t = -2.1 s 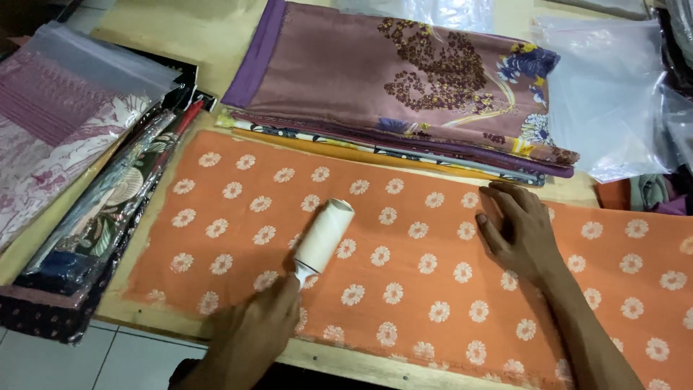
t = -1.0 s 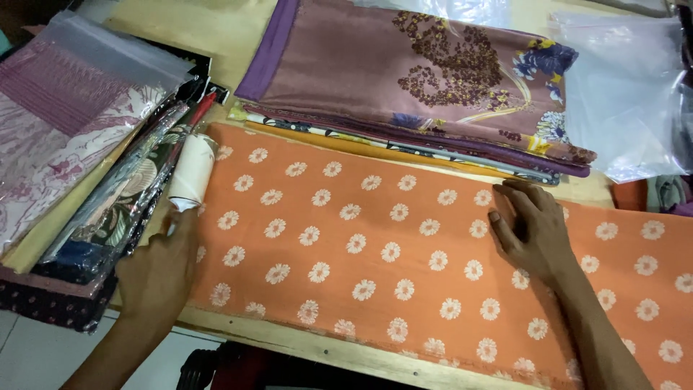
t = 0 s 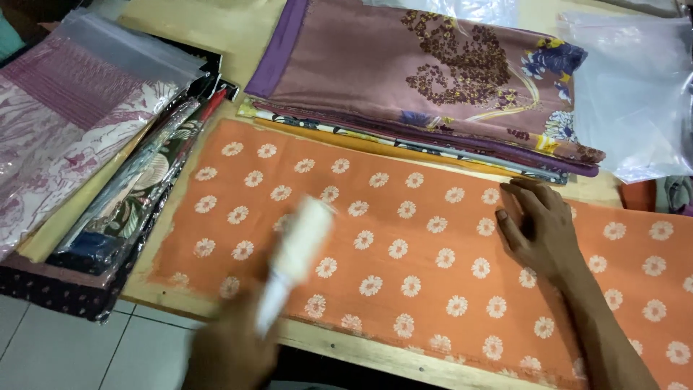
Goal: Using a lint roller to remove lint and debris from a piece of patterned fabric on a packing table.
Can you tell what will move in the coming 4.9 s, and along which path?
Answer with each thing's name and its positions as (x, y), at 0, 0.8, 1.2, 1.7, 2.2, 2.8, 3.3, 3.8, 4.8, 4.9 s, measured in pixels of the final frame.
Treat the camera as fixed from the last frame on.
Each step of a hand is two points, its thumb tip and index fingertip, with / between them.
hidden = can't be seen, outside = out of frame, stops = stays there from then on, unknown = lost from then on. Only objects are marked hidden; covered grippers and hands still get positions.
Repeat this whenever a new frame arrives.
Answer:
white lint roller: (297, 249) (285, 256) (218, 232) (169, 220) (163, 236) (344, 314) (311, 294) (239, 262) (153, 243) (154, 246)
left hand: (278, 315)/(262, 302) (267, 317)/(253, 298) (213, 298)/(197, 277) (172, 277)/(147, 262) (164, 294)/(133, 275) (322, 369)/(309, 366) (293, 357)/(270, 329) (228, 326)/(204, 329) (146, 304)/(133, 285) (149, 307)/(133, 290)

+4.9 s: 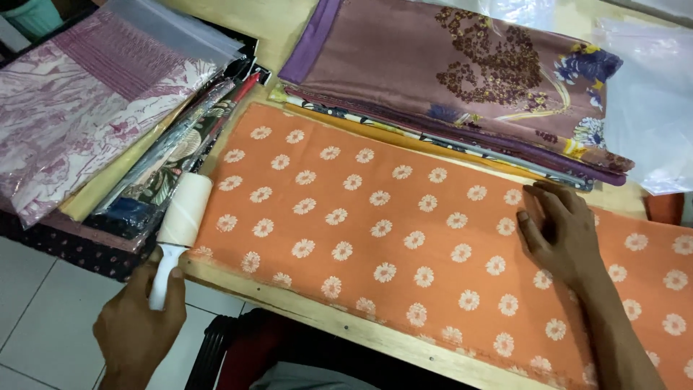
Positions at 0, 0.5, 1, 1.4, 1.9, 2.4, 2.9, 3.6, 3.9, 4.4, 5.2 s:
white lint roller: (183, 218) (217, 239) (395, 316) (355, 290) (279, 235) (209, 204) (196, 198) (296, 242) (343, 283) (269, 238) (189, 210)
left hand: (176, 275)/(160, 259) (219, 305)/(213, 312) (363, 373)/(347, 372) (335, 346)/(310, 331) (265, 295)/(227, 290) (204, 256)/(174, 272) (193, 252)/(166, 245) (280, 308)/(264, 288) (325, 343)/(303, 328) (262, 297)/(233, 301) (186, 266)/(154, 274)

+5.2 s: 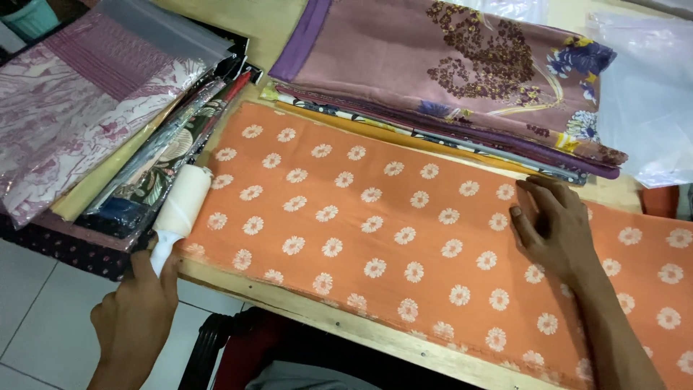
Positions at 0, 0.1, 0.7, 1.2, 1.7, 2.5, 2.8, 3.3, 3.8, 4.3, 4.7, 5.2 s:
white lint roller: (181, 208) (183, 207) (252, 240) (295, 272) (186, 222) (154, 218) (173, 215) (448, 295) (413, 258) (316, 178) (236, 149) (229, 132)
left hand: (178, 263)/(146, 272) (172, 263)/(151, 262) (236, 305)/(224, 274) (283, 332)/(253, 330) (183, 279)/(148, 272) (140, 283)/(153, 291) (178, 289)/(169, 288) (410, 335)/(389, 313) (383, 300)/(362, 293) (308, 222)/(277, 205) (235, 186)/(205, 179) (228, 176)/(201, 178)

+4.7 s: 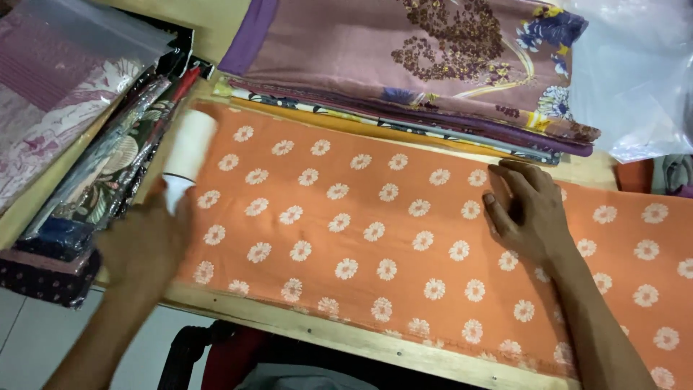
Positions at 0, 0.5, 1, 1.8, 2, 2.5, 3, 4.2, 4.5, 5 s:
white lint roller: (188, 152) (174, 134) (333, 263) (205, 194) (166, 183) (154, 180) (152, 191) (158, 238) (123, 234) (129, 237)
left hand: (190, 192)/(160, 186) (179, 183)/(150, 187) (316, 310)/(284, 305) (204, 240)/(167, 256) (169, 225)/(127, 244) (143, 226)/(116, 233) (151, 244)/(120, 245) (162, 295)/(127, 308) (130, 283)/(91, 304) (115, 290)/(104, 293)

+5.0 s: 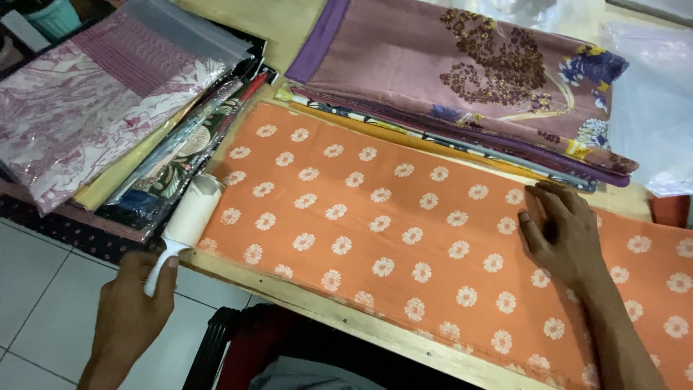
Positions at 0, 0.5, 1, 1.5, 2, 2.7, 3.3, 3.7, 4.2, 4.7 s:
white lint roller: (191, 217) (160, 201) (404, 257) (404, 250) (327, 170) (252, 125) (198, 72) (372, 225) (318, 218) (253, 186)
left hand: (174, 262)/(161, 265) (160, 269)/(125, 254) (372, 293)/(357, 292) (376, 287)/(349, 282) (316, 204)/(279, 195) (251, 164)/(219, 159) (191, 126)/(164, 124) (343, 261)/(326, 258) (306, 259)/(276, 255) (246, 227)/(218, 233)

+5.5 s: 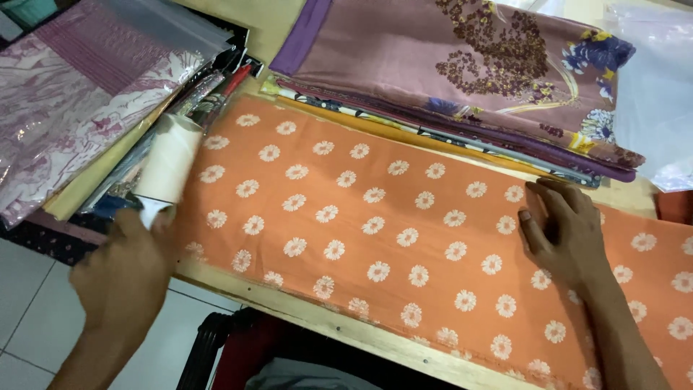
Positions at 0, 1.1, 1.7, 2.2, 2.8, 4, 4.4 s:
white lint roller: (168, 166) (243, 241) (172, 213) (164, 217) (297, 289) (229, 239) (173, 215)
left hand: (158, 216)/(130, 235) (234, 289)/(206, 299) (184, 253)/(139, 280) (153, 268)/(133, 265) (266, 341)/(260, 287) (223, 292)/(192, 289) (177, 271)/(146, 272)

